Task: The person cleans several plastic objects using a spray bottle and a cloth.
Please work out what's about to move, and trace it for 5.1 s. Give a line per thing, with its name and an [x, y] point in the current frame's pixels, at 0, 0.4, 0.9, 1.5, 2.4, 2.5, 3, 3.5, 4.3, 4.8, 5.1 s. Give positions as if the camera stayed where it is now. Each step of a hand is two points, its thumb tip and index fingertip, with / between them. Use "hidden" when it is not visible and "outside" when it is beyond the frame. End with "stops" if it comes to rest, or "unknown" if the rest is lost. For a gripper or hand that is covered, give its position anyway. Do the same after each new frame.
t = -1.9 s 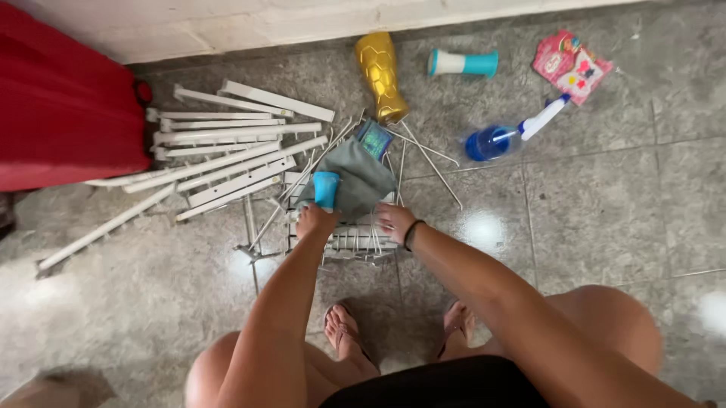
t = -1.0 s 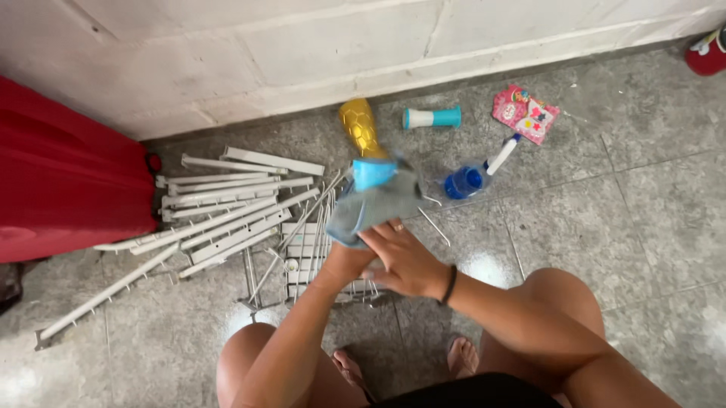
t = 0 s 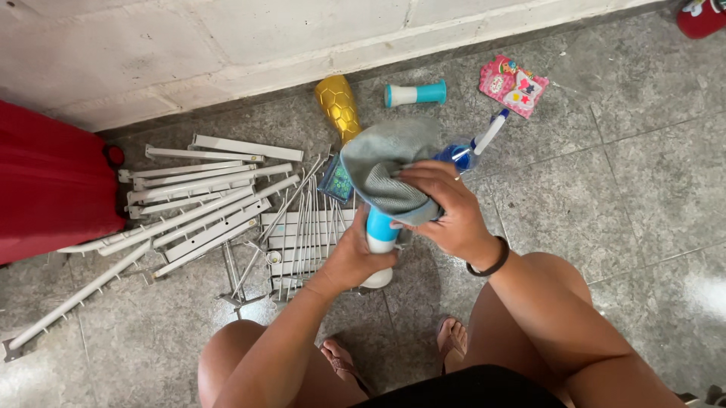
blue and white plastic tube: [381, 236] [371, 237] [350, 252] [318, 202] [322, 211] [319, 209] [320, 204] [305, 201] [289, 209] [315, 208] [325, 194]
gray cleaning cloth: [391, 168] [399, 182] [360, 202] [343, 238] [352, 277] [356, 284] [356, 262] [352, 266] [363, 234] stops
spray bottle with blue liquid: [467, 151] [467, 151] [467, 151] [467, 151] [467, 151] [467, 151] [467, 151] [467, 151] [460, 153] [412, 213] [381, 288]
left hand: [405, 265]/[391, 217] [379, 219]/[376, 203] [323, 188]/[363, 198] [310, 201]/[339, 211] [290, 200]/[296, 199] [286, 202]/[293, 197] [325, 191]/[326, 189] [312, 189]/[310, 183] [234, 201]/[296, 182] [278, 194]/[318, 186] [292, 181]/[329, 179]
right hand: [386, 225]/[398, 187] [439, 171]/[399, 168] [412, 233]/[384, 209] [364, 240]/[350, 230] [344, 290]/[336, 267] [352, 288]/[338, 262] [361, 258]/[348, 228] [370, 260]/[355, 236] [455, 143]/[481, 130] [423, 177]/[413, 180] [399, 250]/[401, 278]

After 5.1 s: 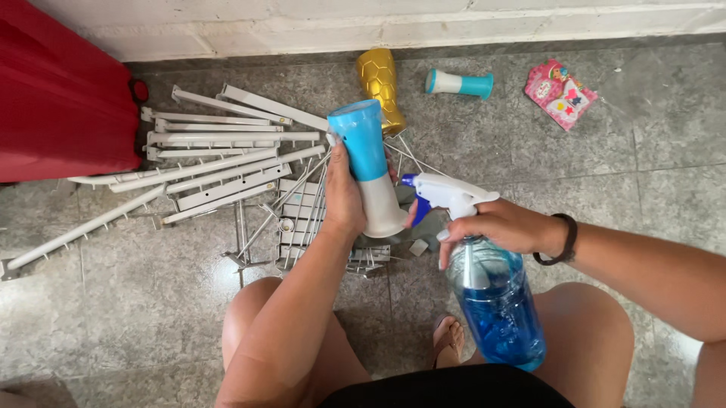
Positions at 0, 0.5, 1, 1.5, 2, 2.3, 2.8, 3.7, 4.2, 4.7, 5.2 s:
blue and white plastic tube: [368, 168] [379, 168] [388, 166] [388, 172] [380, 181] [363, 169] [353, 166] [378, 188] [361, 160] [357, 152] [371, 165]
gray cleaning cloth: [417, 230] [417, 230] [417, 230] [417, 230] [417, 230] [422, 220] [401, 204] [461, 220] hidden [451, 157] [429, 155]
spray bottle with blue liquid: [485, 278] [478, 347] outside [502, 186] [510, 177] [518, 174] stops
left hand: [337, 148]/[374, 153] [346, 144]/[385, 150] [356, 146]/[401, 155] [353, 143]/[403, 154] [339, 152]/[398, 165] [319, 143]/[382, 153] [316, 142]/[366, 153] [362, 152]/[389, 159] [339, 138]/[356, 140] [335, 139]/[351, 123] [350, 138]/[355, 136]
right hand: [445, 240]/[439, 269] [432, 253]/[439, 279] [446, 251]/[423, 190] [507, 155]/[521, 115] [492, 158]/[547, 153] [389, 245]/[394, 224] [420, 168]/[421, 166] [402, 222]/[386, 208] [379, 241]/[389, 174] [401, 207]/[396, 183] [430, 185]/[414, 182]

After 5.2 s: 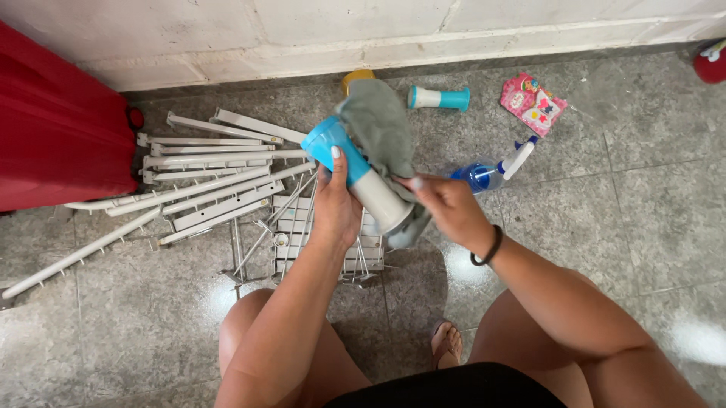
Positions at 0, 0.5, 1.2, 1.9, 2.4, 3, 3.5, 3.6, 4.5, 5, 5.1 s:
blue and white plastic tube: [357, 176] [324, 159] [378, 186] [382, 187] [348, 173] [359, 177] [341, 173] [341, 171] [341, 167] stops
gray cleaning cloth: [383, 142] [354, 211] [398, 264] [399, 275] [408, 184] [428, 166] [417, 231] [438, 205] [539, 231] [515, 234] [508, 235]
spray bottle with blue liquid: [488, 172] [488, 172] [488, 172] [488, 172] [488, 172] [488, 172] [488, 172] [488, 172] [488, 172] [480, 169] [476, 187]
left hand: [336, 151]/[341, 150] [331, 152]/[335, 159] [401, 179]/[374, 164] [399, 175]/[391, 164] [337, 151]/[332, 146] [362, 160]/[345, 149] [330, 156]/[328, 149] [340, 159]/[327, 145] [347, 178]/[335, 146] [367, 184]/[350, 151] [370, 180]/[351, 150]
right hand: [412, 190]/[397, 189] [395, 231]/[388, 212] [384, 254]/[374, 232] [397, 251]/[374, 232] [407, 241]/[398, 197] [434, 184]/[434, 174] [433, 233]/[436, 223] [460, 184]/[449, 195] [490, 205]/[539, 160] [467, 160]/[480, 128] [467, 177]/[465, 144]

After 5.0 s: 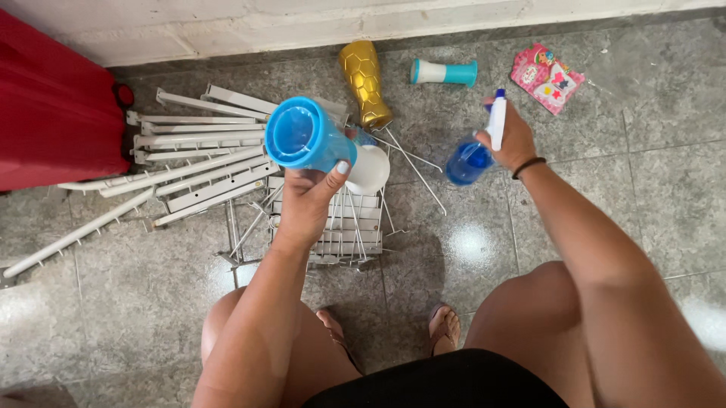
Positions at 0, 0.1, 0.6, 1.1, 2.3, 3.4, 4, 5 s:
blue and white plastic tube: [329, 147] [329, 145] [339, 130] [333, 129] [334, 129] [344, 119] [350, 136] [355, 143]
gray cleaning cloth: [493, 222] [483, 223] [423, 228] [431, 217] [478, 154] [385, 168] [391, 208] [384, 220]
spray bottle with blue liquid: [476, 150] [468, 170] [435, 271] [403, 295] [471, 180] [478, 157] stops
left hand: [352, 166]/[333, 130] [355, 162]/[336, 129] [355, 138]/[335, 117] [338, 135]/[322, 113] [337, 136]/[319, 110] [364, 135]/[347, 120] [343, 135]/[335, 129] [372, 151]/[351, 133]
right hand: [468, 139]/[484, 105] [466, 158]/[465, 122] [412, 197]/[412, 193] [421, 214]/[415, 211] [489, 165]/[484, 126] [404, 157]/[404, 142] [411, 222]/[403, 213] [412, 210]/[413, 199]

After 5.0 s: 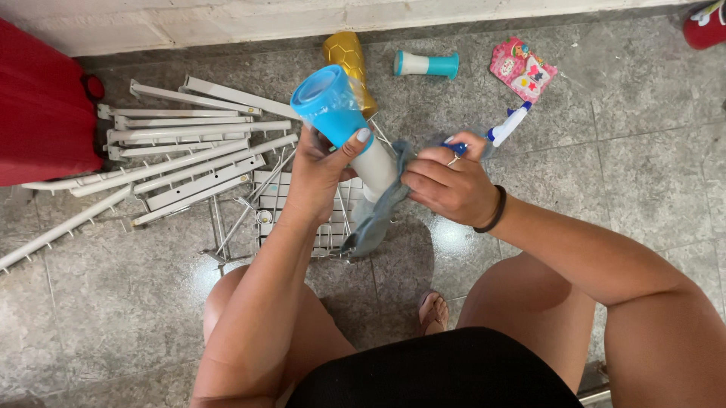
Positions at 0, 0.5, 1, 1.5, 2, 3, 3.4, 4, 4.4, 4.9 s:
blue and white plastic tube: [349, 130] [366, 148] [381, 148] [374, 155] [370, 150] [345, 136] [345, 126] [321, 126] [368, 152] [356, 150]
gray cleaning cloth: [381, 206] [412, 204] [404, 215] [404, 222] [412, 198] [383, 134] [357, 223] [384, 157] [421, 146] [436, 152]
left hand: [368, 138]/[344, 121] [382, 153]/[367, 133] [399, 171]/[383, 145] [391, 172]/[377, 143] [377, 150]/[379, 131] [340, 121]/[337, 125] [367, 135]/[347, 122] [364, 147]/[351, 120] [401, 180]/[371, 141] [391, 161]/[368, 135]
right hand: [408, 196]/[409, 185] [428, 205]/[427, 198] [392, 225]/[390, 189] [409, 228]/[397, 186] [390, 170]/[390, 156] [359, 204]/[364, 162] [385, 163]/[374, 154] [374, 193]/[362, 175] [441, 151]/[447, 140] [469, 143]/[463, 141]

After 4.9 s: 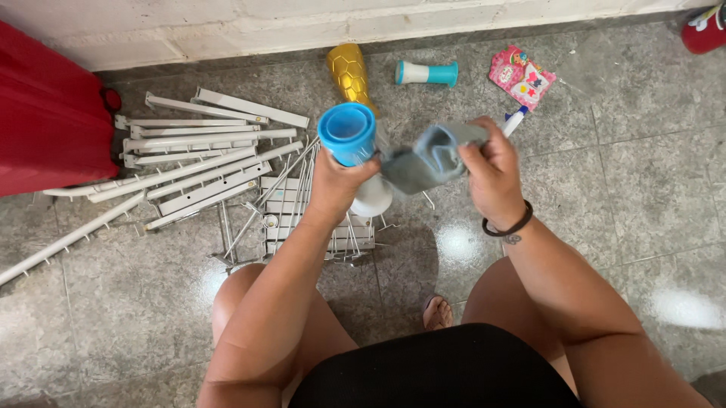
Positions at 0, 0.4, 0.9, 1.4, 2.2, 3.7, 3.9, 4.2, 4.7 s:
blue and white plastic tube: [356, 156] [357, 142] [364, 149] [332, 157] [314, 156] [307, 154] [301, 134] [306, 150] [314, 200]
gray cleaning cloth: [431, 156] [400, 221] [378, 216] [417, 212] [363, 166] [386, 230] [337, 161] [376, 179] [356, 169]
left hand: [390, 166]/[368, 142] [390, 165]/[346, 130] [386, 172]/[355, 144] [343, 144]/[345, 134] [314, 135]/[322, 146] [304, 131]/[310, 143] [329, 131]/[323, 127] [310, 129]/[308, 134] [321, 171]/[321, 181]
right hand: [463, 147]/[457, 146] [390, 167]/[381, 168] [373, 173]/[376, 181] [431, 163]/[418, 168] [373, 210]/[365, 189] [399, 205]/[396, 200] [354, 192]/[343, 181] [378, 192]/[380, 188] [392, 108]/[389, 102]

